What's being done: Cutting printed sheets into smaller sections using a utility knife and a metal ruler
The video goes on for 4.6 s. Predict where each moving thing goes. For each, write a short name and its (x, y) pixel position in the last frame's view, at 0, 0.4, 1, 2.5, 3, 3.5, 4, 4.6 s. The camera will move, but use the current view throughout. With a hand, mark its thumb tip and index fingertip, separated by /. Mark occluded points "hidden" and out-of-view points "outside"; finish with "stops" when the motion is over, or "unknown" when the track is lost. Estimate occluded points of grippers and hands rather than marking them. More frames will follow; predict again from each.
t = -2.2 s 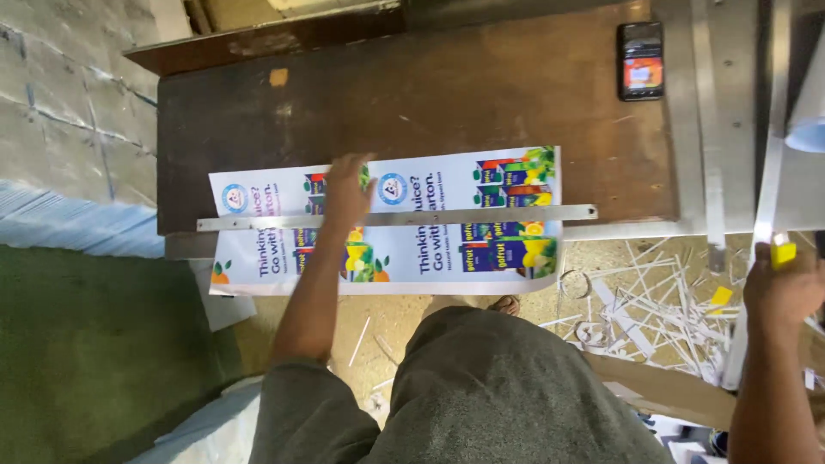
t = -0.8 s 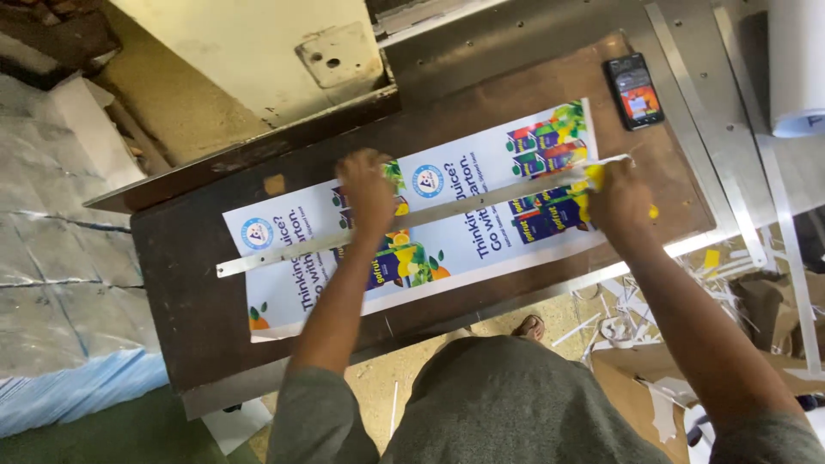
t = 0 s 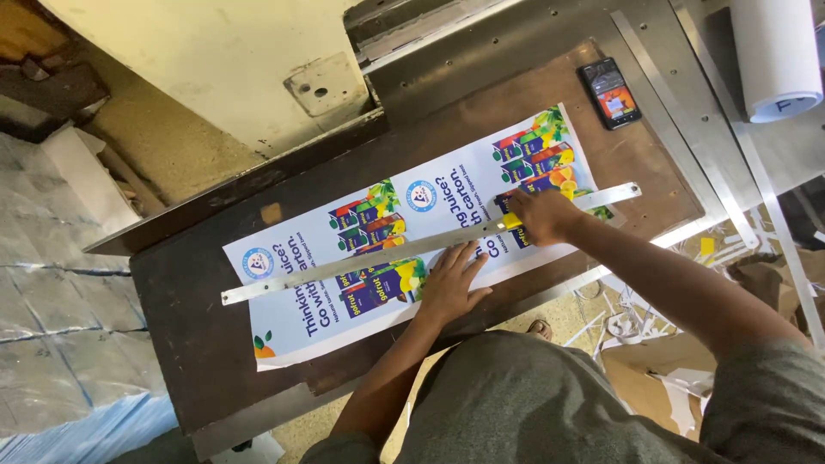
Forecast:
metal ruler with holes: (433, 242) (427, 255) (367, 259) (374, 259) stops
shorter steel ruler: (685, 129) (685, 129) (685, 129) (667, 132) (561, 165) (576, 180) (583, 177) (586, 182)
yellow utility knife: (512, 220) (510, 238) (451, 238) (761, 292) (644, 289) (652, 268) (654, 256) (650, 250)
left hand: (492, 290)/(486, 255) (489, 288)/(485, 279) (492, 287)/(488, 284) (589, 181)/(579, 125) (543, 138)/(541, 124) (580, 171)/(558, 119) (586, 178)/(561, 115) (581, 183)/(560, 115)
right hand: (527, 228)/(514, 209) (525, 250)/(514, 230) (465, 237)/(449, 227) (745, 291)/(760, 290) (636, 293)/(642, 280) (628, 267)/(645, 274) (630, 256)/(631, 259) (627, 250)/(637, 258)

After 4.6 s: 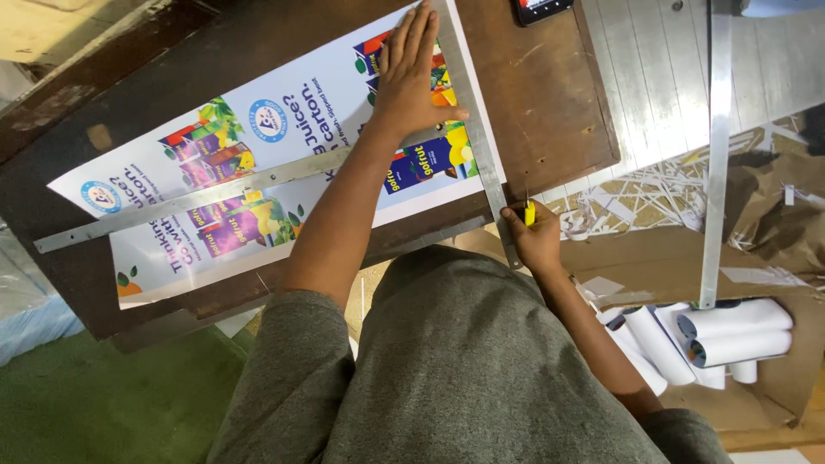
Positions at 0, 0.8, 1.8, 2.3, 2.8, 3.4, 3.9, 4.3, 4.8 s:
shorter steel ruler: (474, 116) (476, 120) (476, 116) (474, 115) (462, 95) (452, 79) (456, 84) (459, 89) (465, 106)
yellow utility knife: (530, 213) (528, 213) (527, 213) (526, 211) (508, 48) (454, 5) (460, 37) (487, 132) (512, 217)
right hand: (505, 209)/(513, 220) (505, 209)/(509, 218) (503, 210)/(506, 216) (505, 210)/(519, 222) (508, 71)/(503, 60) (459, 17)/outside (468, 47)/(456, 17) (485, 136)/(483, 118) (517, 228)/(511, 201)

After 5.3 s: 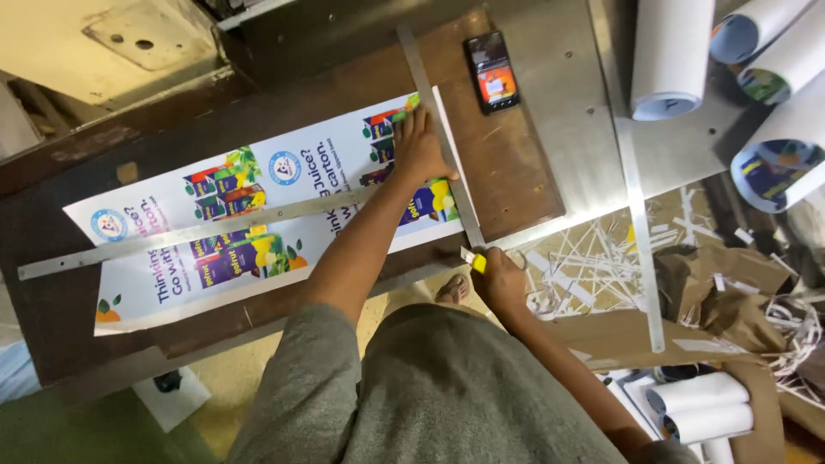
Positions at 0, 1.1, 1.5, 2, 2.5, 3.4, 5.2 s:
shorter steel ruler: (441, 142) (585, 109) (585, 109) (585, 109) (585, 109) (585, 109) hidden
long steel ruler: (629, 148) (619, 134) (622, 138) (623, 138) (621, 138) (629, 146) (366, 220)
yellow utility knife: (477, 262) (646, 238) (645, 232) (651, 237) (648, 240) (653, 232) (566, 246)
thin white paper strip: (455, 157) (454, 154) (450, 145) (450, 147) (460, 172) (467, 186) hidden
left hand: (458, 182)/(428, 113) (494, 241)/(468, 219) (468, 219)/(467, 210) (488, 239)/(473, 214) (449, 128)/(451, 93) (464, 142)/(442, 103) (209, 288)/(161, 302)
right hand: (476, 270)/(483, 257) (609, 241)/(651, 243) (637, 235)/(645, 242) (642, 240)/(650, 244) (639, 243)/(651, 245) (642, 237)/(653, 239) (555, 254)/(566, 255)

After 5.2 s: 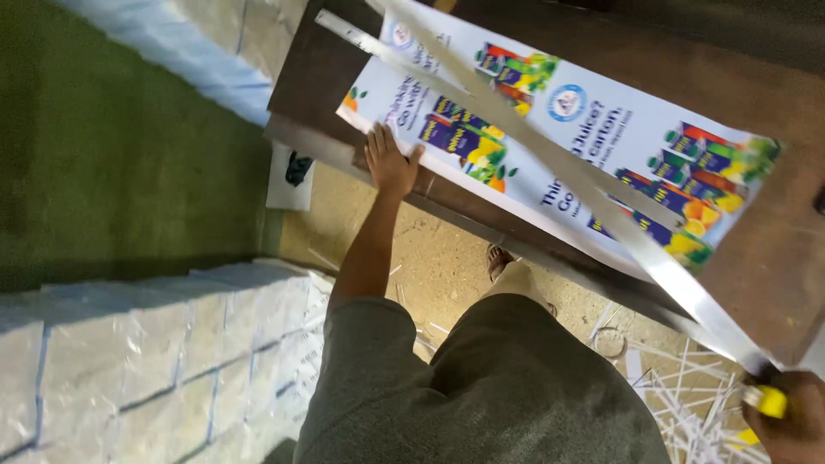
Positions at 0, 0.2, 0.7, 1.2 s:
long steel ruler: (599, 204) (541, 214) (520, 209) (522, 207)
yellow utility knife: (768, 401) (676, 299) (633, 273) (635, 281)
left hand: (422, 144)/(383, 124) (393, 141)/(360, 124) (359, 151)/(353, 141) (397, 150)/(346, 129)
right hand: (745, 395)/(757, 408) (662, 292)/(680, 289) (633, 279)/(641, 265) (632, 280)/(626, 256)

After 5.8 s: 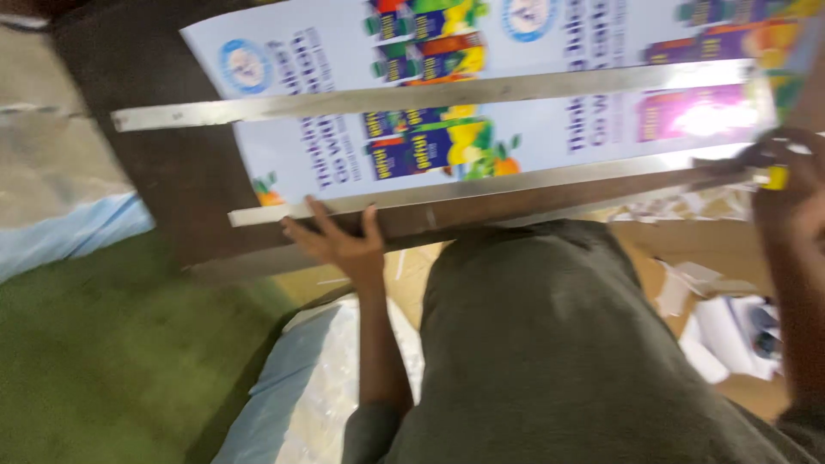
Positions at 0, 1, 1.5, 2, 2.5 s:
long steel ruler: (528, 182) (516, 179) (502, 181) (504, 181) (509, 180)
yellow utility knife: (775, 178) (766, 174) (789, 168) stops
right hand: (767, 166)/(758, 149) (786, 166)/(761, 131) (820, 157)/(782, 132) (821, 158)/(780, 133) (820, 155)/(773, 132)

